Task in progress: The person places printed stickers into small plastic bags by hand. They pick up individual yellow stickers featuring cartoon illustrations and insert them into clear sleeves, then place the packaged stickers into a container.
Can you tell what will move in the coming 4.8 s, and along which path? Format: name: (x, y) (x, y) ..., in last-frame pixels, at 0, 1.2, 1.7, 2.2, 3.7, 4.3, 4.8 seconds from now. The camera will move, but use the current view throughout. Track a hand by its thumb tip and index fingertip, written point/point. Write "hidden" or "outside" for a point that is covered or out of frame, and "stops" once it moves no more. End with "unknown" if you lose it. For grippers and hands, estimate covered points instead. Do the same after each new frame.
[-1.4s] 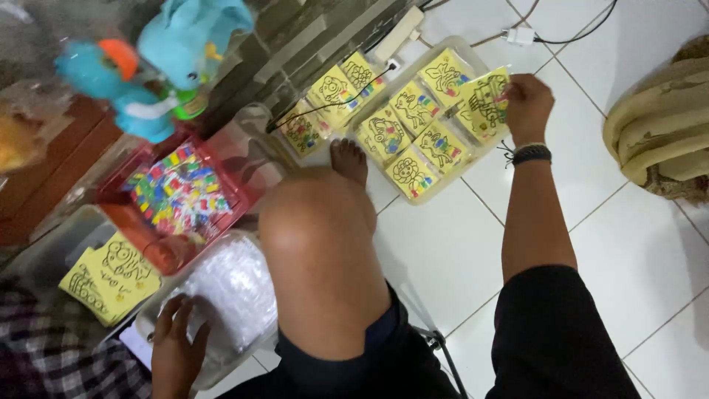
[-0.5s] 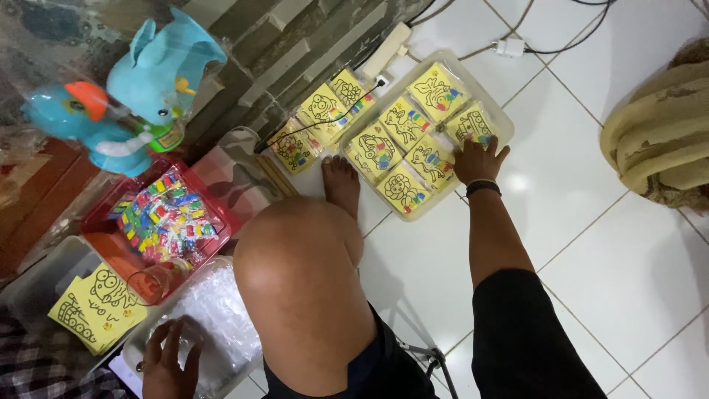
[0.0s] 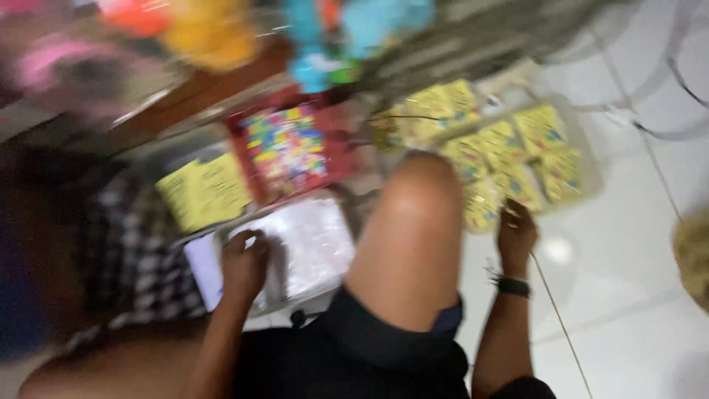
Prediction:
clear plastic sleeve: hidden (304, 224) (247, 241) (220, 223) (214, 222) (206, 254) (234, 247)
left hand: (266, 248)/(266, 243) (300, 239)/(303, 226) (229, 241)/(234, 238) (222, 244)/(212, 210) (216, 232)/(217, 222) (206, 234)/(215, 217) (241, 255)/(242, 227)
right hand: (504, 211)/(510, 201) (264, 220)/(259, 202) (264, 234)/(259, 224) (216, 198)/(209, 190) (196, 199)/(192, 193) (196, 266)/(176, 256) (219, 245)/(223, 237)

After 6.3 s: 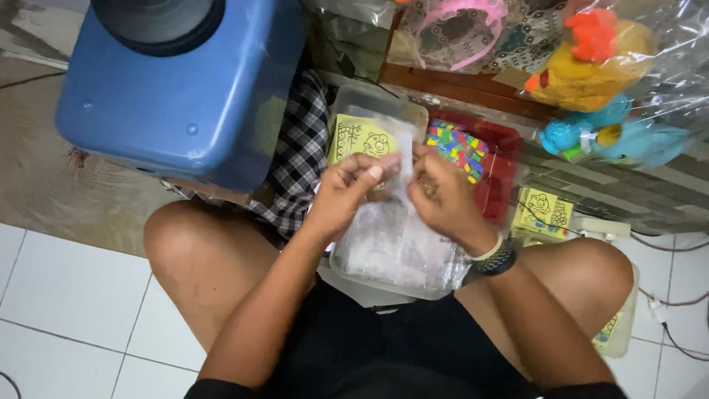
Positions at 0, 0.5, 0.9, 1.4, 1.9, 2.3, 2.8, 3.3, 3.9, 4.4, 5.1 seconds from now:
clear plastic sleeve: (392, 155) (400, 179) (414, 174) (419, 187) (422, 189) (420, 192) (414, 193) (402, 200) (421, 200) (414, 191) (399, 181)
yellow fish sticker: (377, 147) (417, 172) (470, 123) (434, 141) (421, 159) (409, 170) (401, 181) (383, 202) (399, 204) (393, 196) (381, 184)
left hand: (381, 168)/(385, 163) (393, 174)/(393, 172) (403, 184)/(400, 180) (408, 187)/(411, 180) (408, 189)/(410, 183) (406, 188)/(407, 184) (406, 192)/(403, 188) (405, 186)/(404, 178) (414, 204)/(413, 197) (401, 196)/(399, 192) (388, 182)/(390, 172)
right hand: (410, 184)/(414, 184) (445, 169)/(450, 135) (508, 132)/(525, 126) (476, 143)/(493, 113) (471, 151)/(476, 127) (451, 160)/(456, 141) (443, 171)/(444, 156) (427, 188)/(435, 141) (443, 176)/(457, 144) (451, 166)/(459, 154) (465, 170)/(470, 163)

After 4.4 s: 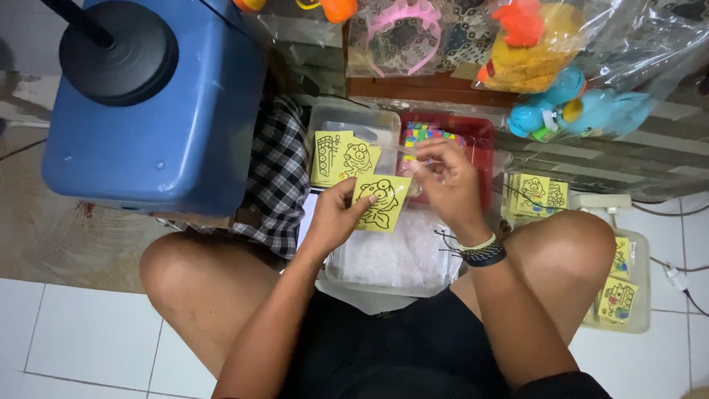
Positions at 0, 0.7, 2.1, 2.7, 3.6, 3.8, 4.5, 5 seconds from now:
clear plastic sleeve: (381, 197) (368, 189) (368, 190) (385, 202) (381, 197) (377, 196) (346, 177) (340, 174)
yellow fish sticker: (379, 204) (367, 195) (367, 194) (383, 206) (380, 202) (376, 200) (346, 182) (341, 178)
strip of multicolored packets: hidden hidden (455, 158) (417, 188) (393, 193) (388, 205) (359, 187) (352, 185)
left hand: (372, 203)/(370, 200) (357, 192)/(359, 182) (359, 193)/(360, 180) (377, 206)/(380, 193) (372, 200)/(375, 187) (371, 198)/(373, 186) (343, 176)/(339, 167) (337, 175)/(332, 163)
right hand: (411, 168)/(416, 156) (441, 169)/(446, 162) (466, 139)/(467, 133) (406, 186)/(400, 176) (404, 172)/(404, 158) (394, 190)/(394, 181) (403, 200)/(407, 192) (408, 201)/(404, 202)

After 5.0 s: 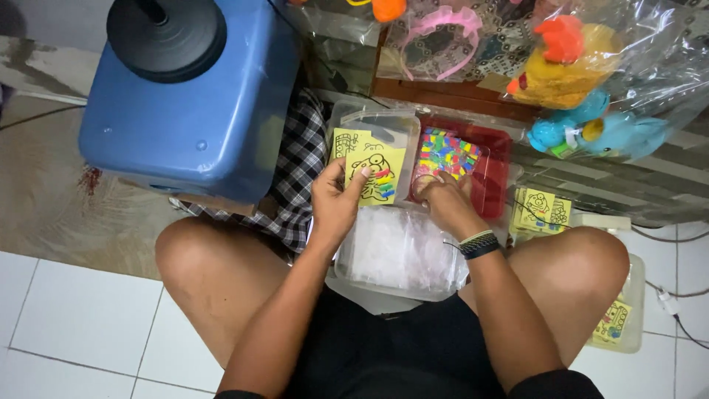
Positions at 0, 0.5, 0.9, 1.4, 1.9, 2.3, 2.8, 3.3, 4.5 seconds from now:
clear plastic sleeve: (373, 172) (377, 176) (391, 179) (414, 196) (414, 199) (405, 191) (418, 194) (413, 189) (399, 191)
yellow fish sticker: (373, 176) (377, 180) (389, 183) (413, 200) (410, 202) (405, 196) (418, 197) (413, 192) (399, 193)
strip of multicolored packets: (384, 184) (389, 188) (397, 191) (414, 208) (416, 212) (406, 209) (419, 207) hidden (394, 212)
thin wooden stick: hidden hidden (468, 160) (454, 181) (430, 193) hidden hidden hidden hidden
left hand: (370, 172)/(366, 161) (376, 175)/(372, 163) (386, 180)/(384, 170) (408, 198)/(410, 190) (409, 200)/(409, 190) (403, 192)/(404, 182) (410, 195)/(404, 173) (394, 181)/(400, 178) (389, 183)/(392, 166)
right hand: (426, 206)/(421, 206) (422, 184)/(426, 189) (482, 149)/(479, 143) (454, 168)/(462, 163) (430, 180)/(432, 175) (444, 163)/(471, 131) (433, 180)/(427, 181) (434, 175)/(429, 176) (420, 189)/(420, 162)

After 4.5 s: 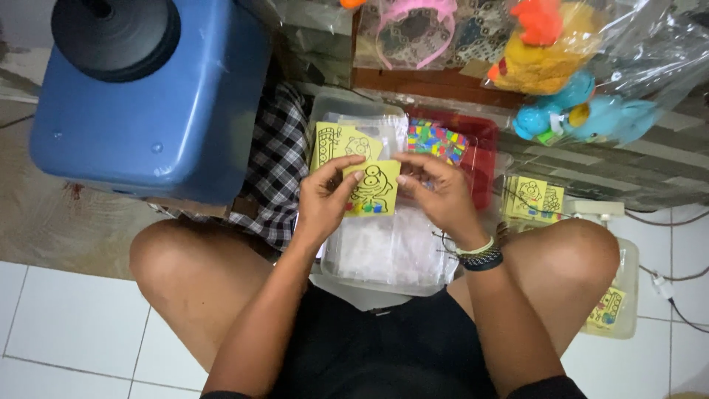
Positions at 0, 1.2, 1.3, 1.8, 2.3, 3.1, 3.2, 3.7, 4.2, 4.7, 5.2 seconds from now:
clear plastic sleeve: (372, 185) (372, 182) (374, 181) (375, 171) (518, 155) (617, 324) (611, 322) (586, 309) (606, 310) stops
yellow fish sticker: (372, 187) (372, 182) (374, 181) (375, 171) (518, 153) (618, 324) (612, 321) (586, 309) (606, 310) stops
strip of multicolored packets: (368, 207) (369, 203) (371, 201) (378, 193) (521, 180) (605, 339) (601, 336) (584, 323) (602, 324) stops
clear plastic sleeve: hidden hidden hidden hidden hidden hidden hidden hidden hidden (379, 236) (374, 188)
left hand: (363, 178)/(364, 160) (353, 174)/(348, 174) (355, 179)/(351, 169) (354, 172)/(348, 166) (382, 207)/(377, 189) (338, 249)/(352, 225) (328, 252)/(341, 227) (326, 254)/(339, 232) (362, 250)/(366, 236) (361, 242)/(367, 237) (345, 187)/(352, 182)
right hand: (394, 183)/(392, 154) (394, 174)/(394, 163) (399, 170)/(402, 162) (401, 165)/(403, 158) (528, 152)/(530, 147) (634, 344)/(634, 334) (630, 337)/(628, 330) (557, 318)/(561, 314) (589, 295)/(594, 282) (498, 167)/(497, 130) (399, 186)/(395, 182)

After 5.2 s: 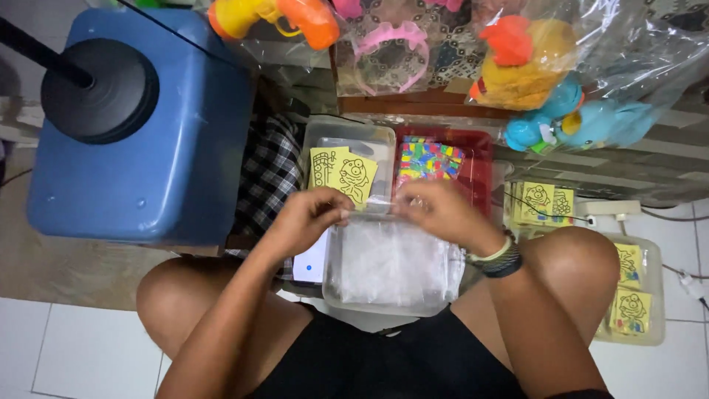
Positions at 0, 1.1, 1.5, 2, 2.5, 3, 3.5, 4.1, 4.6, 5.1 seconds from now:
clear plastic sleeve: (373, 216) (367, 206) (367, 205) (363, 209) (372, 202) (370, 203) (376, 209) (301, 149) stops
yellow fish sticker: (354, 178) (354, 178) (354, 178) (354, 178) (354, 178) (354, 178) (354, 178) (354, 178) (339, 174) (343, 175)
left hand: (345, 217)/(351, 212) (358, 217)/(356, 202) (358, 213)/(355, 199) (354, 207)/(349, 189) (385, 236)/(364, 187) (354, 207)/(368, 197) (360, 209)/(368, 198) (304, 178)/(301, 165) (294, 180)/(291, 165) (296, 178)/(295, 164)
right hand: (398, 212)/(393, 209) (378, 208)/(381, 165) (368, 215)/(368, 186) (376, 215)/(377, 191) (377, 202)/(382, 199) (378, 210)/(377, 192) (381, 208)/(385, 198) (391, 183)/(385, 169) (355, 191)/(341, 169) (354, 176)/(353, 178)

